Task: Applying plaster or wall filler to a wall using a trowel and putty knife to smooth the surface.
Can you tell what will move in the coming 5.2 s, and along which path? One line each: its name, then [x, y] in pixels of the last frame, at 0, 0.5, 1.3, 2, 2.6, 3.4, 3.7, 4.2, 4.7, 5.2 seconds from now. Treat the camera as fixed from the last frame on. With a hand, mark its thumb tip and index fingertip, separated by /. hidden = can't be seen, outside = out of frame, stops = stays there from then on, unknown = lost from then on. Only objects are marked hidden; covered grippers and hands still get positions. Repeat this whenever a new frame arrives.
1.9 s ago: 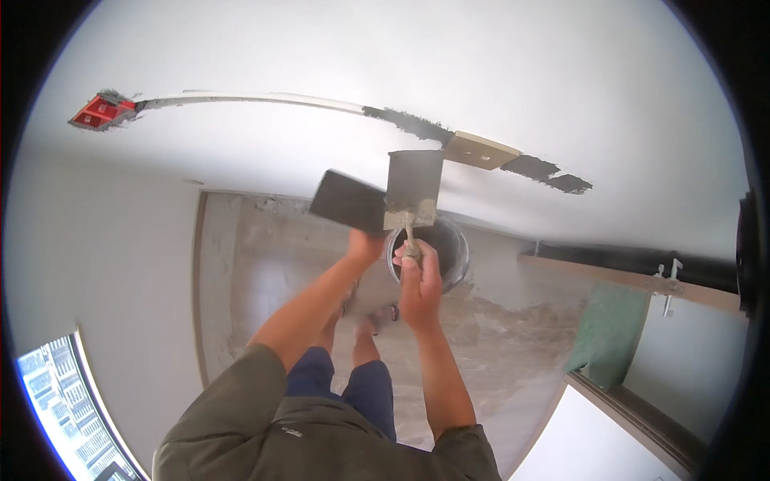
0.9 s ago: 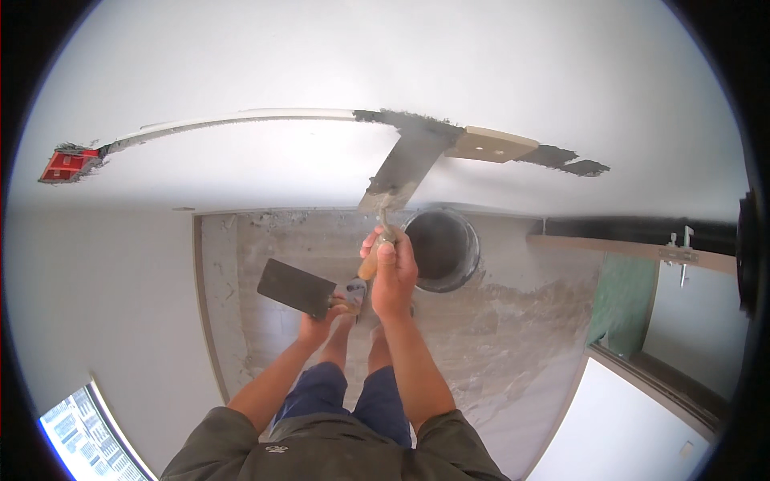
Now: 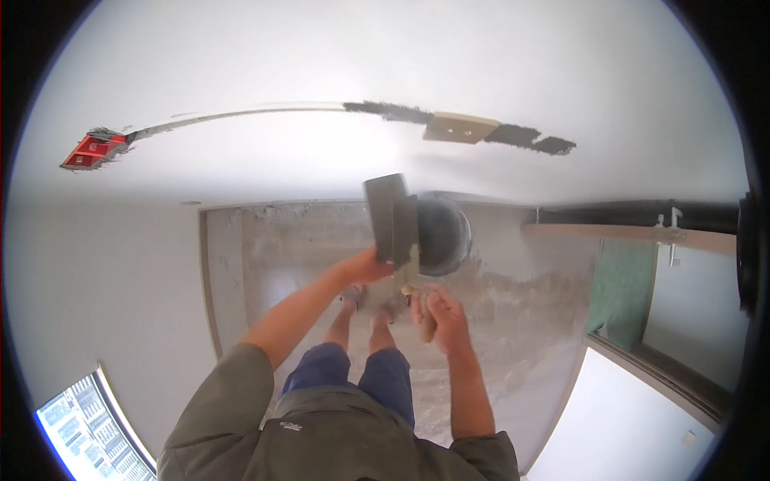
rectangular steel trowel with wooden handle: [384, 216] [422, 247] [306, 267] [277, 275] [270, 276] [269, 272] [268, 274] [269, 273] stops
mortar-crusted steel trowel with wooden handle: [407, 247] [453, 268] [392, 169] [382, 153] [370, 150] [363, 155] [375, 144] [384, 148] [388, 158] [394, 145]
left hand: [394, 269]/[398, 258] [414, 294]/[422, 286] [328, 318]/[336, 305] [293, 321]/[296, 308] [287, 319]/[290, 307] [286, 317]/[289, 305] [285, 317]/[287, 306] [287, 317]/[289, 305] stops
right hand: [429, 294]/[416, 290] [484, 301]/[477, 304] [390, 229]/[385, 219] [367, 204]/[364, 196] [354, 204]/[353, 193] [352, 210]/[349, 201] [360, 197]/[354, 189] [370, 203]/[369, 194] [381, 207]/[377, 199] [391, 197]/[384, 189]

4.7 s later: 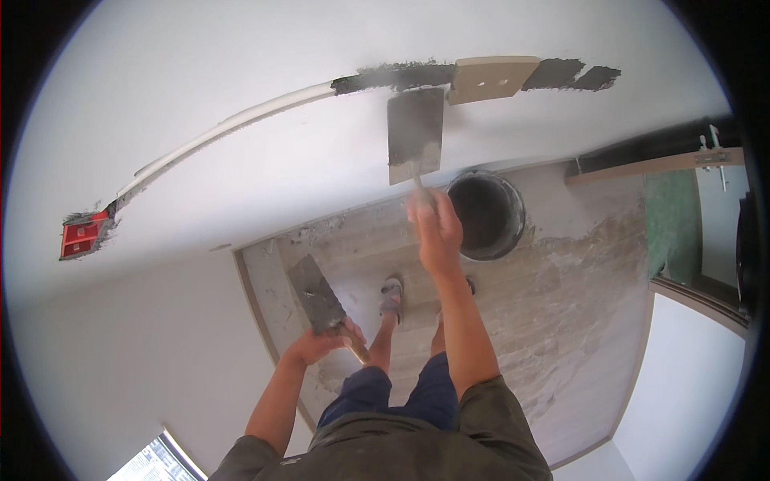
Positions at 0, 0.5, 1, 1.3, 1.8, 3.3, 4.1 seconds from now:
mortar-crusted steel trowel with wooden handle: [415, 142] [419, 125] [421, 144] [422, 129] [517, 159] [539, 39] [535, 62]
right hand: [424, 202]/[416, 193] [433, 188]/[422, 180] [431, 199]/[424, 194] [435, 192]/[427, 185] [566, 248]/[575, 220] [634, 114]/[633, 100] [622, 137]/[613, 114]

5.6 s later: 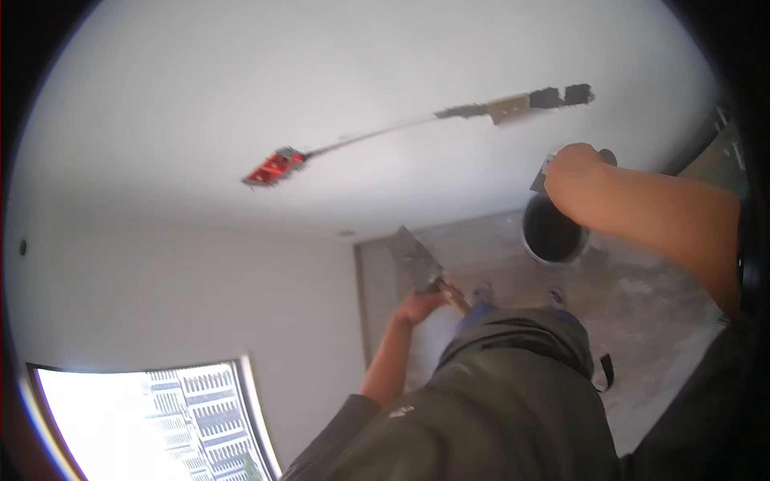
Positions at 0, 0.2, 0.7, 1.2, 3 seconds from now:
rectangular steel trowel with wooden handle: [421, 263] [429, 286] [477, 264] [519, 234] [512, 403]
mortar-crusted steel trowel with wooden handle: [541, 178] [569, 218] [619, 292] [625, 276] [523, 396]
left hand: [442, 300]/[443, 288] [466, 316]/[462, 302] [509, 303]/[508, 287] [538, 280]/[541, 267] [533, 391]/[533, 390]
right hand: [574, 201]/[566, 194] [597, 228]/[597, 227] [622, 315]/[630, 311] [627, 311]/[634, 305] [591, 253]/[589, 249]

